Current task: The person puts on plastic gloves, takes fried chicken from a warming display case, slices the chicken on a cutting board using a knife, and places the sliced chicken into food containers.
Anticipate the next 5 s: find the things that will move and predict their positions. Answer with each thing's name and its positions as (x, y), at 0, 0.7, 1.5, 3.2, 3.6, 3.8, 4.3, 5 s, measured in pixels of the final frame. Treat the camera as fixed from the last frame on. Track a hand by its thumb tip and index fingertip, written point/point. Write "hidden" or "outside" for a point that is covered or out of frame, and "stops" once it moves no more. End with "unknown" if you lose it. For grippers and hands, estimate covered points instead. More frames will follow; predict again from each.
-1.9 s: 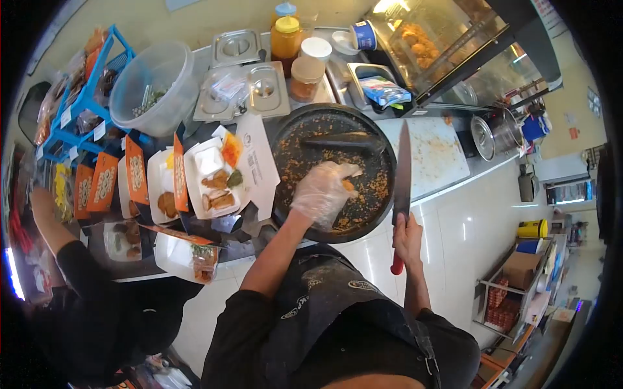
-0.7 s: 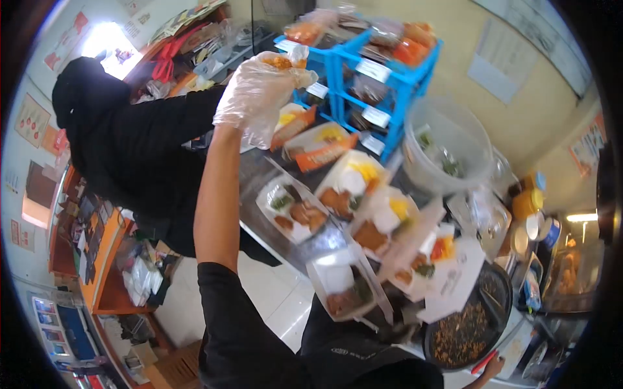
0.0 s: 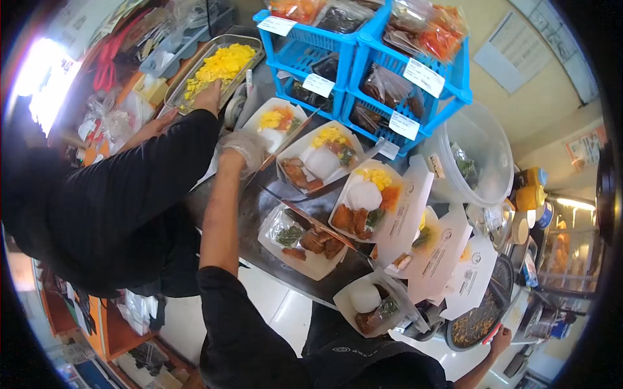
clear plastic glove: (243, 150) (292, 320) (493, 322) (517, 310) stops
left hand: (260, 148)/(254, 147) (323, 335)/(311, 300) (524, 361)/(533, 344) (520, 355)/(521, 339) (543, 351)/(553, 340) (551, 351)/(557, 336) unknown
right hand: (503, 325)/(501, 331) (511, 337)/(512, 335) (491, 380)/(496, 358) unknown

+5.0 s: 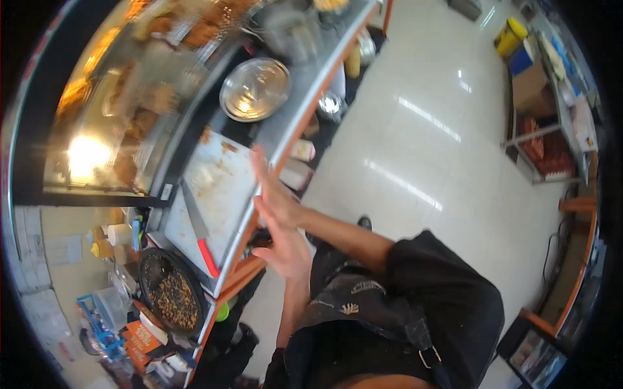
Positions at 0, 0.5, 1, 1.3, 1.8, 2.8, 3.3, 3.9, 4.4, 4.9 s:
white paper food box with orange, green and yellow print: hidden (324, 130) (294, 147) (296, 144) (303, 160) stops
left hand: (261, 254)/(262, 192) (349, 175)/(332, 159) (291, 145)/(276, 136) (296, 145)/(280, 135) (317, 271)/(315, 256) (352, 381)/(356, 377) (368, 374)/(373, 372) (375, 374)/(373, 374) (367, 377)/(369, 375) (348, 384)/(353, 378)
right hand: (252, 216)/(250, 168) (429, 169)/(393, 161) (392, 275)/(387, 283) (395, 252)/(391, 260) (350, 165)/(353, 170) (340, 323)/(347, 315) (385, 285)/(389, 276) (349, 321)/(351, 313) (371, 291)/(375, 283) (352, 303)/(353, 295)

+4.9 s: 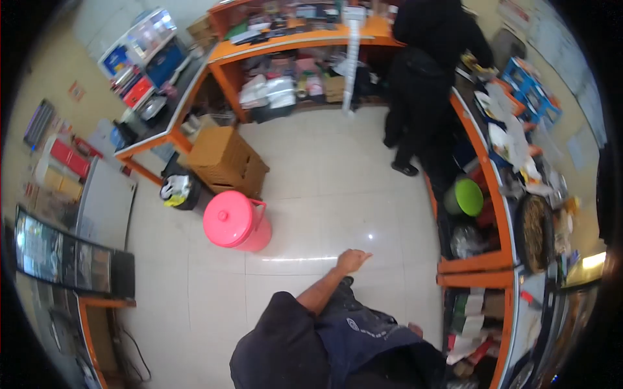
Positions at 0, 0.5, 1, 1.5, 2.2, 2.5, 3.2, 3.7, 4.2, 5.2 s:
white paper food box with orange, green and yellow print: (471, 359) (471, 359) (471, 359) (471, 359) (471, 359) (471, 359) (465, 353) (475, 369) outside (556, 249)
left hand: (369, 259)/(362, 264) (357, 261)/(354, 263) (442, 327)/(441, 322) (473, 369)/(473, 369) outside outside (410, 380)/(406, 380) outside outside (549, 278)/(552, 270)
right hand: (406, 324)/(406, 326) (398, 332)/(397, 333) outside outside outside (453, 388)/(453, 388) (466, 348)/(475, 341) (469, 374)/(483, 368) outside (539, 345)/(540, 344)

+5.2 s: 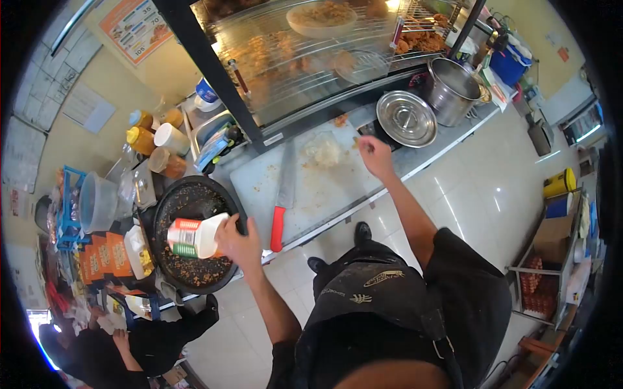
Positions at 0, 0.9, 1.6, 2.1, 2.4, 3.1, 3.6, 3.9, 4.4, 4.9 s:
white paper food box with orange, green and yellow print: (199, 237) (203, 253) stops
whole fried chicken piece: hidden hidden hidden hidden hidden hidden hidden hidden (446, 35) (334, 169)
clear plastic glove: (323, 153) (330, 133) (370, 102) outside outside outside outside outside (416, 52) (297, 204)
left hand: (244, 223)/(231, 219) (344, 143)/(336, 135) (383, 105)/(369, 98) outside outside outside outside outside (444, 51)/(440, 44) (306, 208)/(313, 208)
right hand: (360, 148)/(357, 145) (366, 147)/(364, 143) (411, 121)/(412, 111) (484, 91)/(486, 87) (487, 99)/(487, 97) (490, 106)/(490, 107) (487, 111)/(486, 114) (480, 108)/(479, 111) (473, 112)/(471, 114) (386, 143)/(382, 139)

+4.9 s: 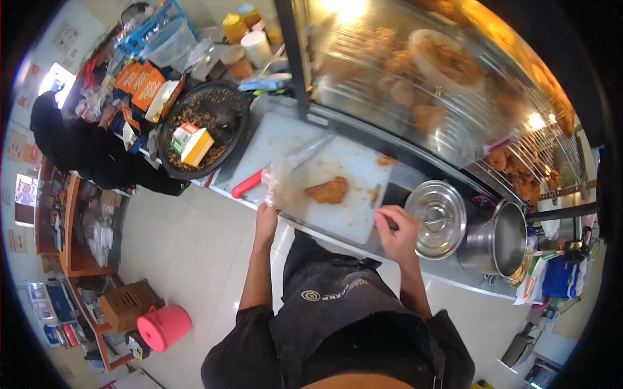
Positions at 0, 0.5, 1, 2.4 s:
clear plastic glove: (282, 183) (253, 141) (265, 128) (313, 174)
left hand: (277, 192)/(285, 197) (245, 160)/(247, 143) (250, 148)/(254, 134) (248, 148)/(264, 145)
right hand: (377, 218)/(378, 212) (266, 182)/(265, 175) (255, 155)/(255, 148) (366, 206)/(367, 208)

